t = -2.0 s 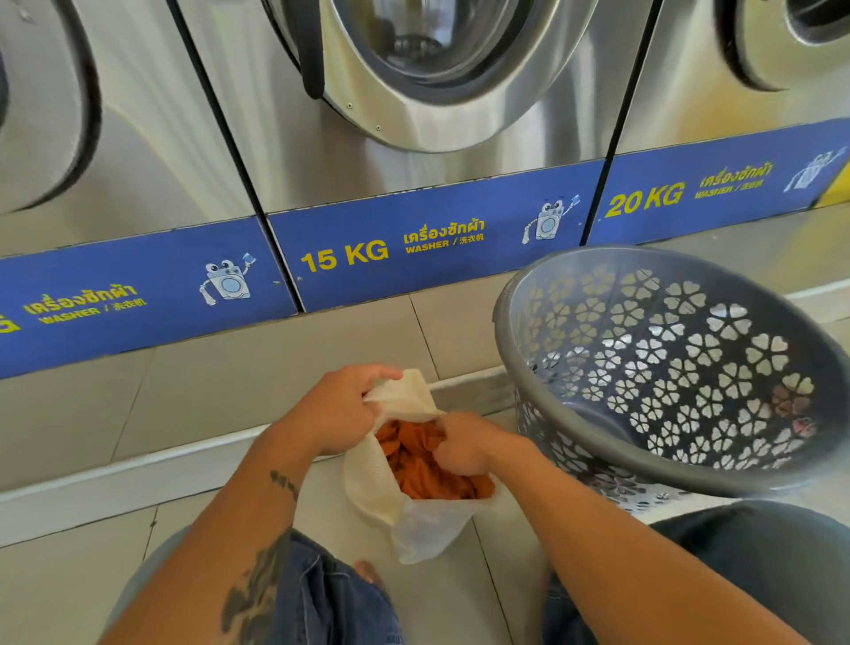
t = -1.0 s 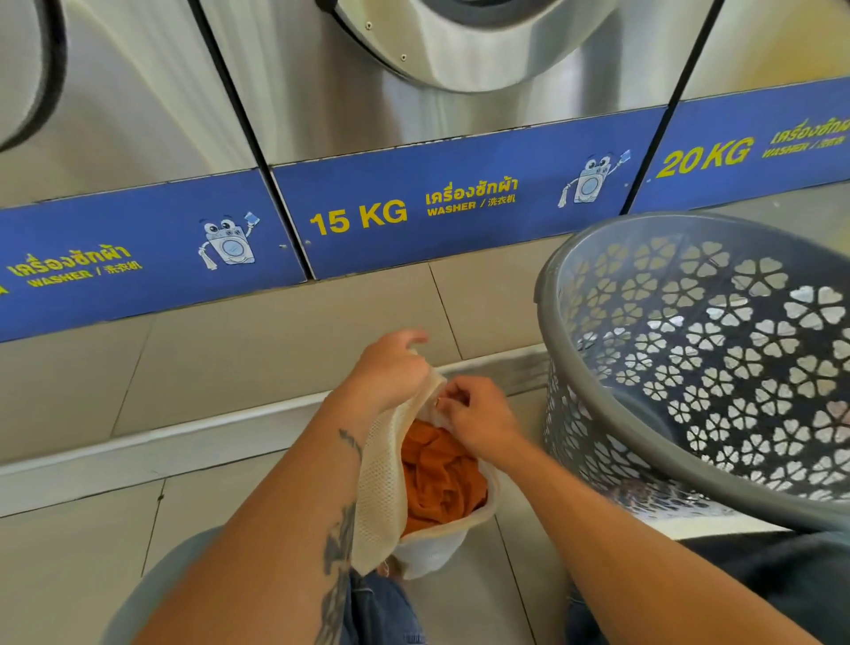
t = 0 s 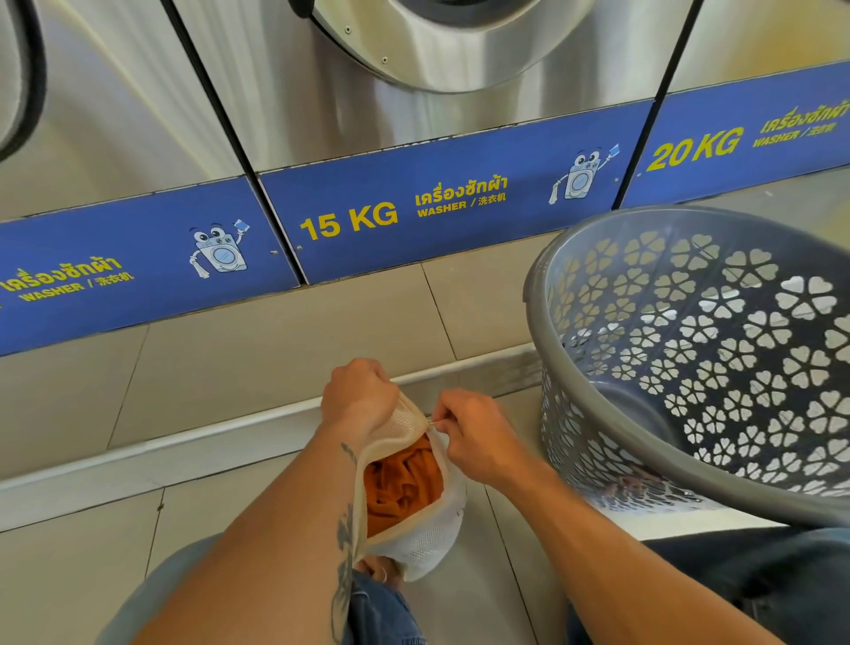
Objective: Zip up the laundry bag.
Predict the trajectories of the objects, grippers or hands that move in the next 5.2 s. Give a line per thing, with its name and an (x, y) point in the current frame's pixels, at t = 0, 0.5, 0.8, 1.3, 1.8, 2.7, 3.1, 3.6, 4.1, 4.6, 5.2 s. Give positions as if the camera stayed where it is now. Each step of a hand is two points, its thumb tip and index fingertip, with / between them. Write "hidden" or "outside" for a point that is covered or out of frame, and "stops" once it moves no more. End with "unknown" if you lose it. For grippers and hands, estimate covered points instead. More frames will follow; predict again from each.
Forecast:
white mesh laundry bag: (409, 497) (404, 503) (434, 528) (454, 516) (452, 493) (459, 557) (451, 523) (453, 511) (459, 551) (460, 520) (471, 504)
left hand: (377, 379)/(389, 383) (361, 399)/(372, 397) (424, 453)/(459, 417) (411, 417)/(427, 421) (419, 411)/(431, 401) (448, 476)/(468, 482) (450, 437)/(466, 440) (453, 480)/(470, 474) (449, 482)/(468, 469) (452, 438)/(471, 446) (473, 423)/(458, 406)
right hand: (450, 423)/(441, 429) (471, 488)/(464, 497) (496, 460)/(486, 471) (495, 483)/(483, 492) (488, 468)/(478, 476) (479, 482)/(470, 495) (486, 468)/(474, 478) (490, 452)/(478, 452) (476, 472)/(469, 461) (470, 459)/(477, 456) (481, 446)/(485, 446)

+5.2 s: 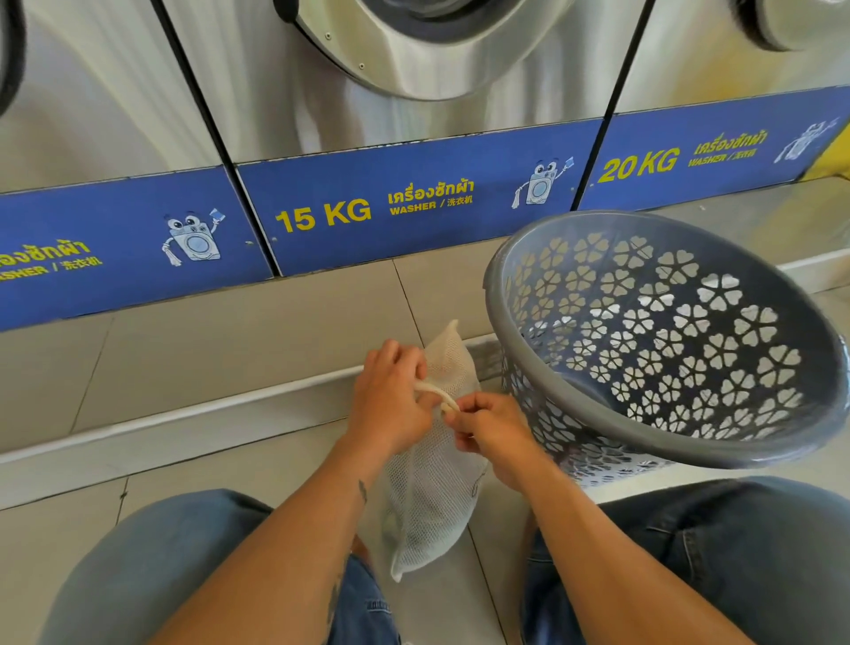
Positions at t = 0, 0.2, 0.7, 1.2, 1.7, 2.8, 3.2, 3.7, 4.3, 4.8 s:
left hand: (436, 395)/(423, 379) (430, 390)/(418, 396) (436, 405)/(439, 403) (417, 407)/(430, 415) (438, 407)/(436, 410) (435, 405)/(436, 407) (436, 408)/(437, 410) (435, 416)/(438, 415) (432, 425)/(435, 425) (431, 427)/(429, 429)

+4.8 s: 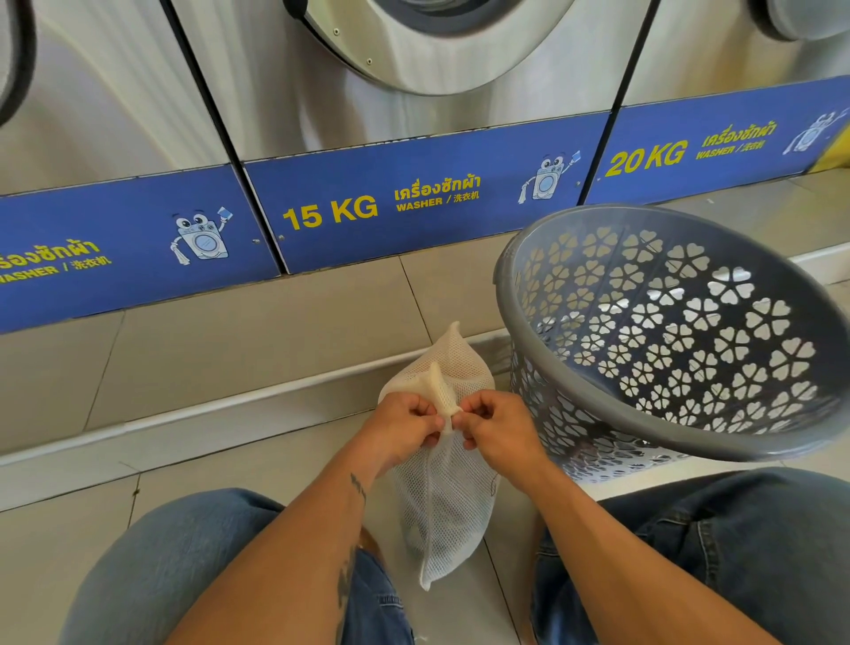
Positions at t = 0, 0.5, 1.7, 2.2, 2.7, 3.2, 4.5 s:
white mesh laundry bag: (445, 468) (442, 472) (438, 471) (465, 481) (419, 467) (411, 475) (373, 282)
left hand: (442, 423)/(441, 425) (433, 425)/(434, 430) (409, 414)/(411, 425) (414, 418)/(419, 425) (366, 427)/(354, 406) (401, 439)/(371, 391) (349, 285)/(312, 265)
right hand: (455, 419)/(458, 419) (457, 416)/(451, 417) (445, 415)/(447, 424) (474, 411)/(468, 421) (463, 465)/(454, 422) (432, 471)/(471, 452) (395, 284)/(411, 245)

